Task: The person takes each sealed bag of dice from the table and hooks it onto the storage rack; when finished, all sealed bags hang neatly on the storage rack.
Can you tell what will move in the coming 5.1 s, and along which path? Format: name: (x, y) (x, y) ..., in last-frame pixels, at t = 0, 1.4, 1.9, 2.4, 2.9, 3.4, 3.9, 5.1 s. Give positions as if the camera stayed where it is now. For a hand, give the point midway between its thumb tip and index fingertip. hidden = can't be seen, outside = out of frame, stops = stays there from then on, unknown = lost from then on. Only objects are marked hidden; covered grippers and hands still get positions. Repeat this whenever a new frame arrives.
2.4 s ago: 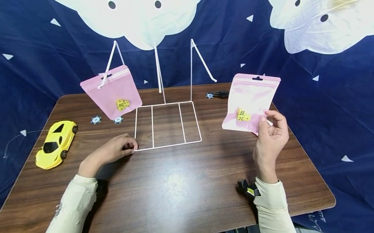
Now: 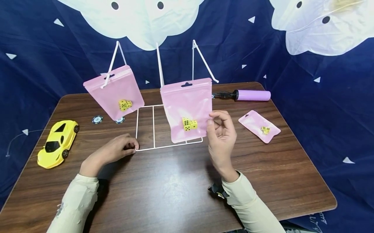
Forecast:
pink sealed bag of yellow dice: (188, 111) (166, 116) (169, 114) (164, 102) stops
right hand: (204, 117) (184, 123) (185, 120) (184, 114) (186, 115) (192, 113) (214, 112) (251, 115)

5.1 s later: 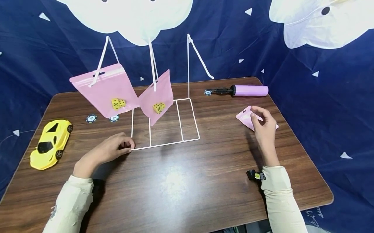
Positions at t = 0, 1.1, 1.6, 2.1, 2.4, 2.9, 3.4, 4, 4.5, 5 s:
pink sealed bag of yellow dice: (251, 120) (251, 120) (251, 120) (255, 122) (254, 122) (256, 121) (257, 116) (268, 102) (270, 96) (267, 94)
right hand: (248, 111) (267, 113) (269, 120) (268, 121) (267, 124) (269, 124) (272, 120) (279, 111) (280, 107) (277, 106)

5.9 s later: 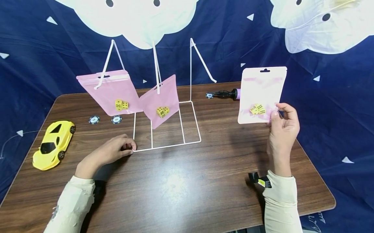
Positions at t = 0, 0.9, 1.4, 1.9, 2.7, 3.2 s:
pink sealed bag of yellow dice: (262, 95) (249, 98) (234, 101) (220, 104) (210, 98) (210, 98)
right hand: (270, 107) (257, 109) (246, 111) (234, 114) (224, 113) (226, 114)

